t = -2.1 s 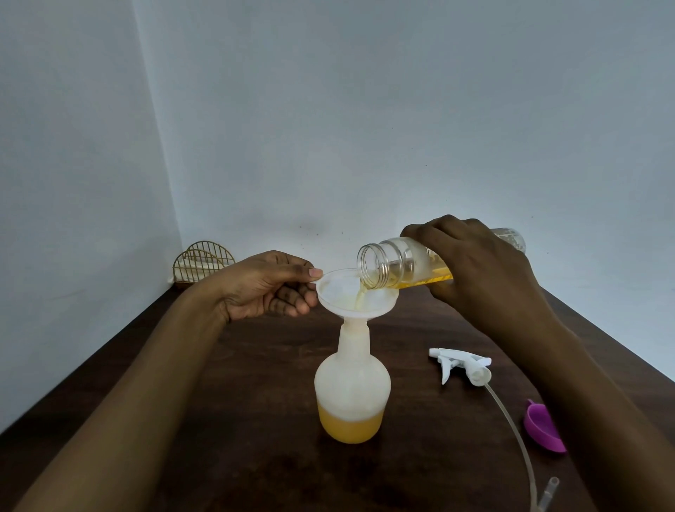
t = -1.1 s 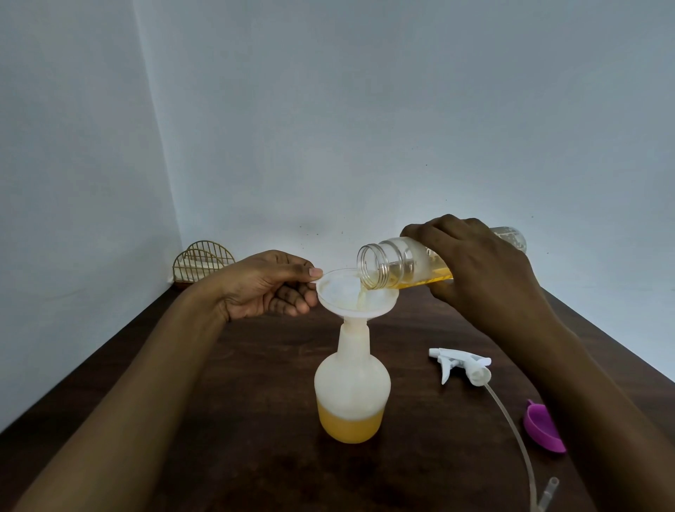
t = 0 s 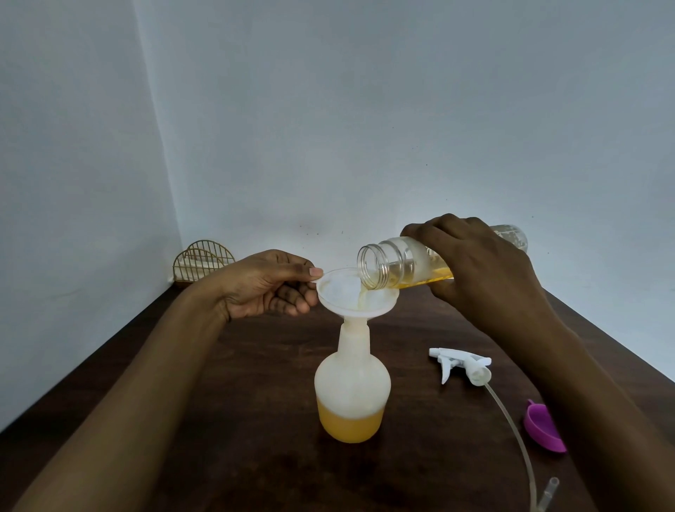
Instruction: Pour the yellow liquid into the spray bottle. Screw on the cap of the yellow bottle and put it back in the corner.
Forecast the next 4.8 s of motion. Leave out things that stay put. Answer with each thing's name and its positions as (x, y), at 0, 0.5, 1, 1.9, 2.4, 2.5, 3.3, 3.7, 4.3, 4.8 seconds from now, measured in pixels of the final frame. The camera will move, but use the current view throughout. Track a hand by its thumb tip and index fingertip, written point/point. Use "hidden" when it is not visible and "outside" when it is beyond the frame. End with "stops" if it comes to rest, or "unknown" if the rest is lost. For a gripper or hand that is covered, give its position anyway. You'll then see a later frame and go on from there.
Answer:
clear bottle of yellow liquid: (431, 259) (431, 259) (432, 260) (433, 260) (437, 282) (440, 289) (455, 307) (449, 326) (261, 414) (266, 421)
left hand: (326, 278)/(319, 292) (324, 278)/(319, 293) (324, 279)/(320, 291) (325, 279)/(319, 293) (329, 277)/(319, 292) (329, 280)/(321, 293) (330, 262)/(324, 285) (294, 259)/(287, 296) (280, 441)/(271, 362) (297, 452)/(271, 371)
right hand: (439, 278)/(407, 235) (442, 278)/(408, 234) (441, 278)/(407, 235) (441, 277)/(407, 235) (421, 304)/(410, 250) (418, 309)/(419, 267) (433, 298)/(441, 252) (421, 325)/(434, 253) (231, 434)/(262, 345) (271, 450)/(303, 338)

